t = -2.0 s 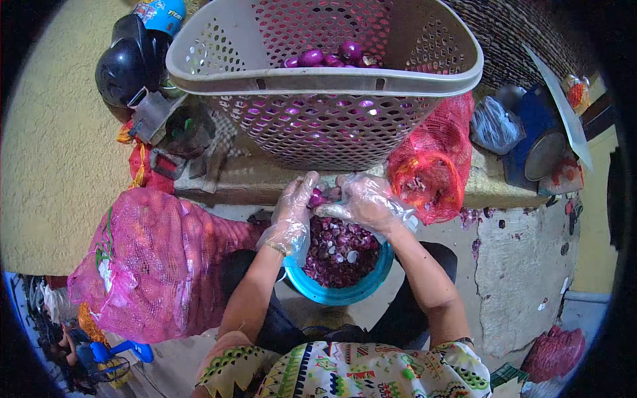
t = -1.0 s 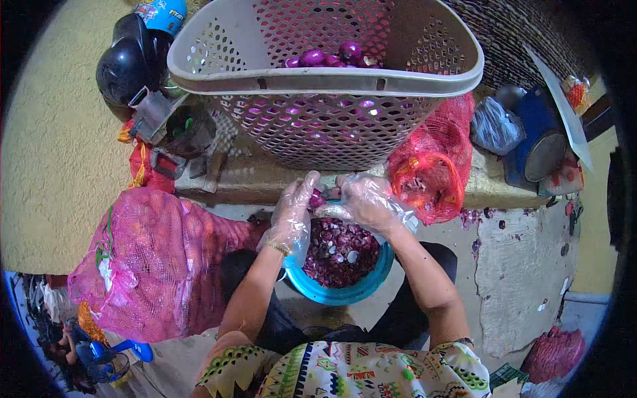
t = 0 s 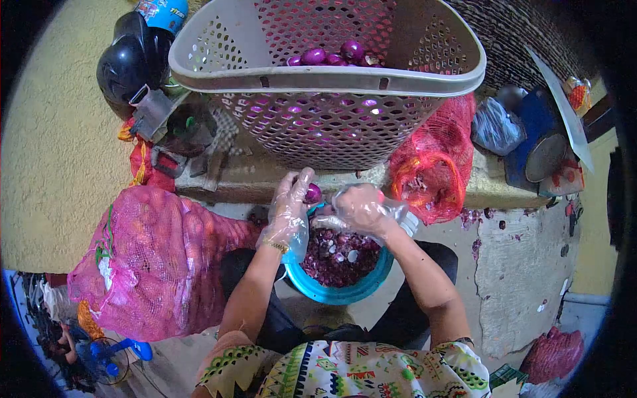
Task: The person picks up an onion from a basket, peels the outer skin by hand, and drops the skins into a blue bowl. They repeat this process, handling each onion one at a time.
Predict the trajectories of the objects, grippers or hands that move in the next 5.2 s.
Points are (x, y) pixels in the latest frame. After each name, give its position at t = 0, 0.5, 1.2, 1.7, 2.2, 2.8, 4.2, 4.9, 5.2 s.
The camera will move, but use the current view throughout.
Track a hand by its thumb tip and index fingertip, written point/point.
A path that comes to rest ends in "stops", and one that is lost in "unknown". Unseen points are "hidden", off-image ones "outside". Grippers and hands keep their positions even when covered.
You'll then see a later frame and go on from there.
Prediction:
small knife: (326, 209) (331, 193) (332, 195) (333, 193) (332, 200) (332, 197) (333, 196) (331, 204) (334, 195)
left hand: (304, 169)/(311, 178) (313, 171)/(321, 176) (310, 175)/(316, 183) (314, 174)/(317, 185) (314, 174)/(317, 186) (316, 177)/(308, 187) (313, 181)/(312, 181) (314, 173)/(314, 184) (319, 174)/(320, 187)
right hand: (317, 226)/(339, 212) (318, 213)/(340, 196) (319, 212)/(338, 199) (319, 213)/(339, 198) (319, 215)/(340, 202) (320, 218)/(343, 197) (321, 215)/(341, 200) (322, 220)/(344, 204) (320, 216)/(343, 198)

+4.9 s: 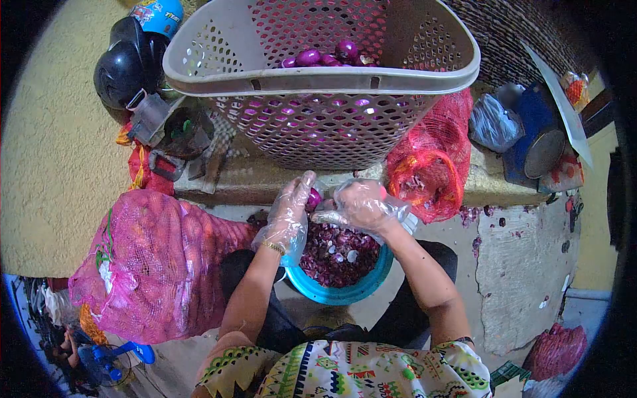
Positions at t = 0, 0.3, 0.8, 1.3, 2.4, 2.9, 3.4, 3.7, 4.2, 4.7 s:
left hand: (310, 174)/(311, 185) (315, 175)/(317, 187) (315, 179)/(312, 186) (311, 174)/(312, 186) (309, 176)/(320, 185) (305, 174)/(313, 181) (308, 176)/(317, 182) (304, 173)/(315, 179) (317, 182)/(317, 195) (320, 186)/(319, 195)

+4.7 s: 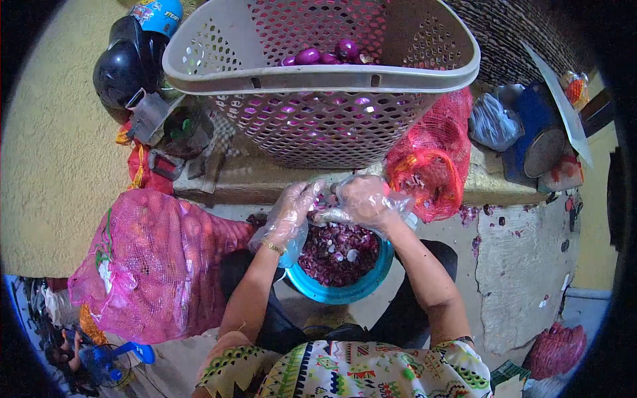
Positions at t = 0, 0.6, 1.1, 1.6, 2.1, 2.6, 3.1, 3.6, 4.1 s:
left hand: (320, 185)/(319, 194) (317, 184)/(315, 194) (317, 179)/(312, 194) (312, 179)/(301, 184) (304, 173)/(311, 181) (305, 173)/(315, 178) (298, 176)/(309, 177) (302, 174)/(314, 179) (301, 172)/(312, 182)
right hand: (325, 212)/(344, 202) (328, 213)/(343, 206) (321, 214)/(338, 197) (322, 210)/(343, 201) (329, 209)/(346, 202) (320, 211)/(342, 196) (321, 211)/(341, 203) (328, 209)/(340, 195) (328, 212)/(344, 188)

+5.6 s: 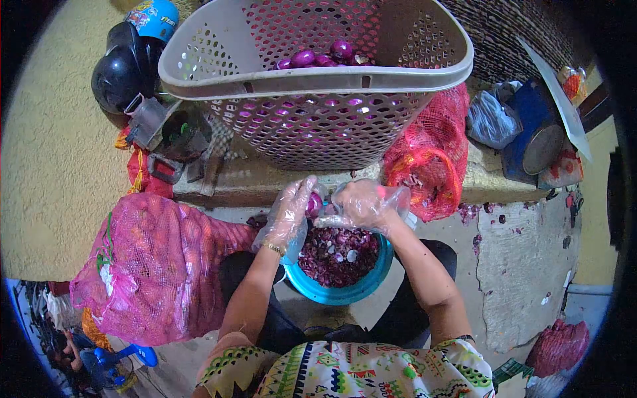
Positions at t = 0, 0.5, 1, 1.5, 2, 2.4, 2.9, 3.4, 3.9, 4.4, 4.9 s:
small knife: (328, 209) (328, 198) (327, 206) (327, 196) (326, 202) (325, 206) (327, 198) (324, 211) (326, 195) (324, 200) (326, 201)
left hand: (312, 178)/(318, 193) (314, 178)/(319, 195) (311, 179)/(313, 191) (309, 179)/(312, 191) (309, 179)/(311, 190) (307, 176)/(309, 189) (303, 177)/(313, 195) (304, 174)/(312, 192) stops
right hand: (327, 221)/(343, 208) (319, 221)/(333, 200) (321, 219)/(341, 205) (317, 218)/(336, 197) (319, 215)/(337, 204) (319, 225)/(338, 207) (318, 220)/(332, 201) (317, 227)/(339, 211) (318, 220)/(334, 197) (318, 216)/(332, 203) (316, 224)/(335, 205)

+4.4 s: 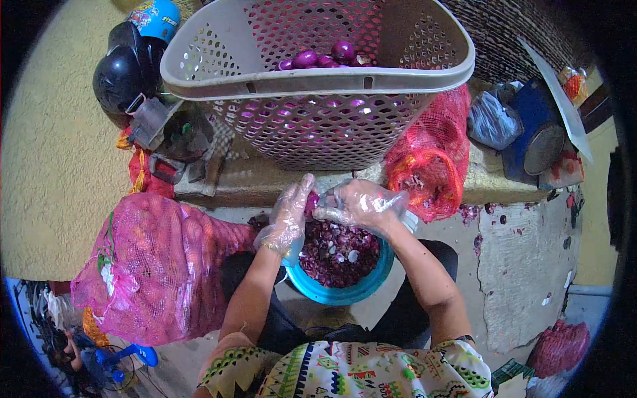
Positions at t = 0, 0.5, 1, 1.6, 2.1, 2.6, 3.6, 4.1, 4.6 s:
small knife: (326, 201) (328, 202) (325, 199) (324, 214) (325, 199) (320, 217) (323, 201) (321, 206) (322, 197)
left hand: (306, 175)/(316, 192) (302, 172)/(313, 187) (301, 173)/(312, 185) (296, 170)/(309, 183) (302, 173)/(310, 188) (294, 168)/(303, 179) (299, 173)/(307, 186) (295, 172)/(307, 182) (293, 174)/(305, 180)
right hand: (320, 216)/(334, 204) (319, 225)/(337, 205) (316, 218)/(328, 204) (318, 231)/(337, 214) (316, 219)/(331, 204) (315, 236)/(340, 216) (313, 216)/(324, 208) (312, 228)/(328, 211) (309, 219)/(323, 205)

